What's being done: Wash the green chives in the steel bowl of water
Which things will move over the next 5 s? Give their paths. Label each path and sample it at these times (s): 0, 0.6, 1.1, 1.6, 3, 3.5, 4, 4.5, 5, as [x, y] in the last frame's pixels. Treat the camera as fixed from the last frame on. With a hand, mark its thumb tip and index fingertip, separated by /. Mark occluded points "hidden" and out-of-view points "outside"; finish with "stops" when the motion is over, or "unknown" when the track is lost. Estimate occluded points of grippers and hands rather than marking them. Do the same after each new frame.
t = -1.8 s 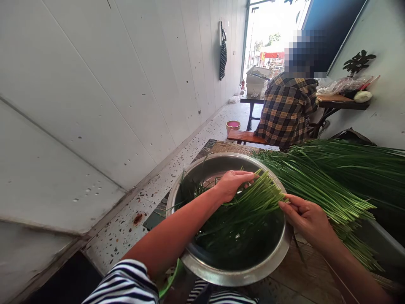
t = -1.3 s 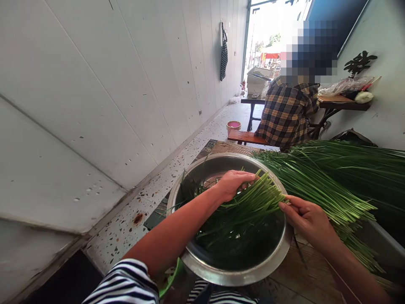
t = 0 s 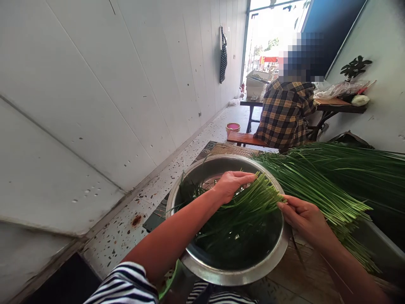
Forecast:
bunch of green chives: [246, 210] [244, 210] [244, 205] [243, 209] [247, 233] [238, 251] [250, 205] stops
left hand: [258, 177]/[256, 177] [257, 174]/[255, 175] [256, 172]/[259, 173] [259, 190]/[258, 191] [236, 201]/[237, 198] [237, 180]/[234, 178] [247, 172]/[246, 169] [256, 171]/[255, 173] [257, 170]/[255, 173]
right hand: [277, 204]/[268, 198] [277, 212]/[271, 201] [282, 207]/[270, 204] [284, 214]/[271, 216] [273, 256]/[256, 248] [260, 296]/[243, 267] [278, 195]/[268, 199] [275, 199]/[265, 199] [274, 199]/[265, 198]

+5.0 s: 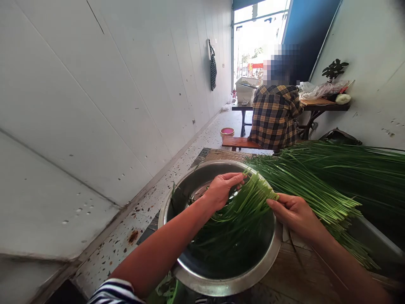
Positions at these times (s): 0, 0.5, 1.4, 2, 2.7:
left hand: [246, 175]/[246, 178] [246, 175]/[246, 177] [246, 176]/[246, 177] [247, 177]/[245, 175] [253, 183]/[251, 180]

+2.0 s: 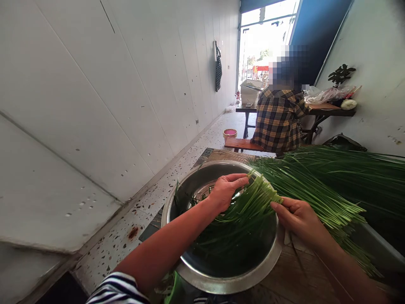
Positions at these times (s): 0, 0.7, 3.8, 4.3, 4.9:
bunch of green chives: [246, 211] [246, 212] hidden hidden [269, 135]
left hand: [251, 178]/[249, 176] [257, 185]/[255, 181] unknown

